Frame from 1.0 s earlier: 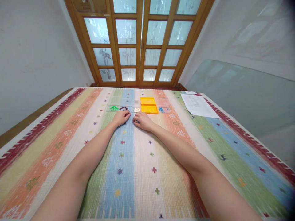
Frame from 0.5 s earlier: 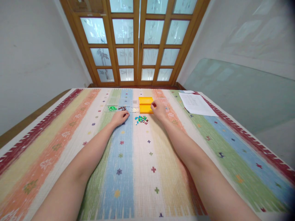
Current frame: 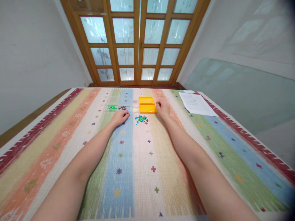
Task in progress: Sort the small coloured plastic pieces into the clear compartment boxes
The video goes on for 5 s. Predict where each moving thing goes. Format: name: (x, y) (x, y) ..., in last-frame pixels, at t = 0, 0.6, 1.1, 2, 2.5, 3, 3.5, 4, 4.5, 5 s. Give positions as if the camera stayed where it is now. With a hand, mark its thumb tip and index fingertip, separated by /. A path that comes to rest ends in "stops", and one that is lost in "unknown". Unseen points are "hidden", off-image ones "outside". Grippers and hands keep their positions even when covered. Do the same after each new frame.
small blue plastic piece: hidden hidden (136, 119) (140, 109) (161, 105) hidden hidden hidden hidden hidden
right hand: (158, 105)/(156, 105) (138, 125)/(138, 124) (138, 120)/(137, 120) (142, 110)/(140, 110) (163, 105)/(160, 105) (139, 120)/(138, 120) (136, 124)/(135, 124) (134, 122)/(132, 122) (134, 122)/(132, 122) (132, 121)/(131, 122)

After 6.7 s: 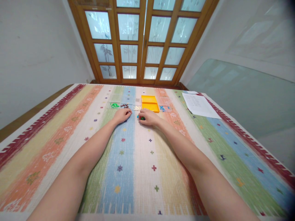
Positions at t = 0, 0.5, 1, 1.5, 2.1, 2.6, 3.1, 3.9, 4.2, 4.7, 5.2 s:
small green plastic piece: hidden hidden hidden hidden hidden hidden hidden (138, 115) (137, 114) (114, 103) hidden
left hand: (131, 113)/(132, 114) (131, 114)/(132, 114) (131, 113)/(132, 114) (131, 113)/(132, 114) (131, 114)/(132, 114) (131, 113)/(132, 114) (137, 116)/(138, 115) (137, 117)/(139, 116) (136, 116)/(137, 116) (116, 104)/(116, 104) (114, 104)/(114, 103)
right hand: (140, 121)/(140, 120) (151, 107)/(151, 107) (158, 106)/(156, 106) (144, 121)/(142, 121) (141, 119)/(139, 120) (143, 111)/(141, 111) (143, 109)/(140, 105) (145, 109)/(142, 108) (144, 110)/(141, 109) (140, 117)/(138, 117) (139, 118)/(137, 118)

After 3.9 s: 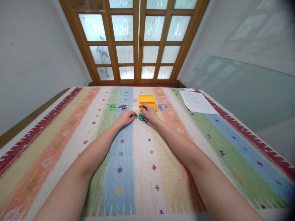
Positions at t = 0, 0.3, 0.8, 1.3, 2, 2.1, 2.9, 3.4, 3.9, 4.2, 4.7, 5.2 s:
small green plastic piece: (136, 115) (135, 114) (112, 105) hidden hidden hidden hidden hidden hidden hidden hidden hidden
small blue plastic piece: hidden (136, 117) (136, 117) (135, 118) (159, 105) hidden hidden hidden hidden hidden hidden hidden
small blue plastic piece: hidden hidden hidden hidden hidden hidden hidden (135, 116) (156, 102) (165, 102) hidden hidden
left hand: (135, 117)/(137, 116) (134, 116)/(136, 116) (114, 106)/(114, 105) (112, 106)/(112, 104) (117, 107)/(119, 107) (119, 108)/(120, 108) (125, 112)/(126, 112) (126, 112)/(128, 112) (126, 113)/(128, 113) (127, 113)/(128, 113) (129, 114)/(130, 115) (129, 114)/(130, 115)
right hand: (142, 108)/(139, 108) (142, 109)/(139, 109) (139, 117)/(136, 117) (137, 118)/(135, 119) (162, 104)/(160, 103) (161, 104)/(159, 103) (138, 118)/(136, 117) (136, 118)/(135, 118) (158, 103)/(156, 103) (166, 101)/(164, 102) (143, 115)/(142, 115) (139, 117)/(139, 118)

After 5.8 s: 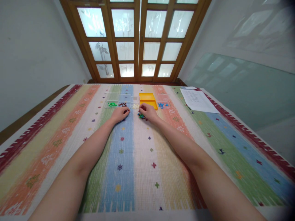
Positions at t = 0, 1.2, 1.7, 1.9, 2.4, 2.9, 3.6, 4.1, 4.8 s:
left hand: (129, 112)/(130, 113) (129, 112)/(131, 113) (130, 112)/(131, 113) (131, 113)/(132, 114) (138, 117)/(140, 116) (133, 111)/(134, 111) (122, 105)/(123, 105) (131, 110)/(132, 110) (147, 120)/(150, 114)
right hand: (140, 110)/(140, 110) (144, 105)/(142, 105) (142, 112)/(141, 113) (140, 115)/(139, 115) (145, 107)/(143, 107) (142, 109)/(141, 109) (141, 109)/(140, 110) (143, 106)/(141, 108) (151, 104)/(148, 105)

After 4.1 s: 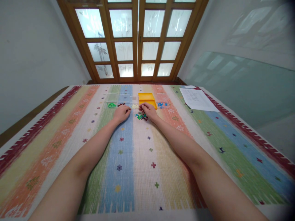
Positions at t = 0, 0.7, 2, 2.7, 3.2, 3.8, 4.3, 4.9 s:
small blue plastic piece: hidden hidden hidden hidden hidden hidden (137, 114) (161, 101)
left hand: (130, 111)/(132, 111) (147, 120)/(149, 114) (140, 118)/(142, 115) (135, 114)/(137, 114) (136, 114)/(136, 115) (131, 109)/(131, 112) (131, 113)/(132, 113) (131, 116)/(132, 115)
right hand: (142, 106)/(140, 108) (150, 104)/(147, 104) (150, 104)/(147, 105) (148, 105)/(146, 106) (145, 107)/(142, 109) (136, 116)/(135, 115) (138, 113)/(137, 114) (163, 98)/(161, 100)

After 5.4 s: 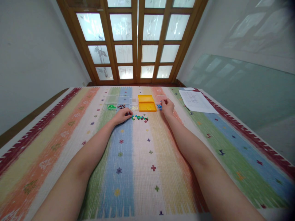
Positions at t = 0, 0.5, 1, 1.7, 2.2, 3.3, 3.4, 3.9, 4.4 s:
left hand: (131, 116)/(132, 116) (128, 111)/(129, 110) (110, 104)/(110, 103) (131, 119)/(132, 119) (131, 117)/(132, 118) (114, 107)/(116, 106) (118, 107)/(119, 107) (131, 115)/(131, 115) (130, 115)/(132, 115)
right hand: (163, 101)/(162, 102) (161, 101)/(159, 102) (155, 104)/(154, 103) (155, 104)/(153, 104) (154, 104)/(153, 104) (135, 121)/(134, 122) (135, 121)/(134, 122) (136, 111)/(135, 112) (138, 106)/(136, 107)

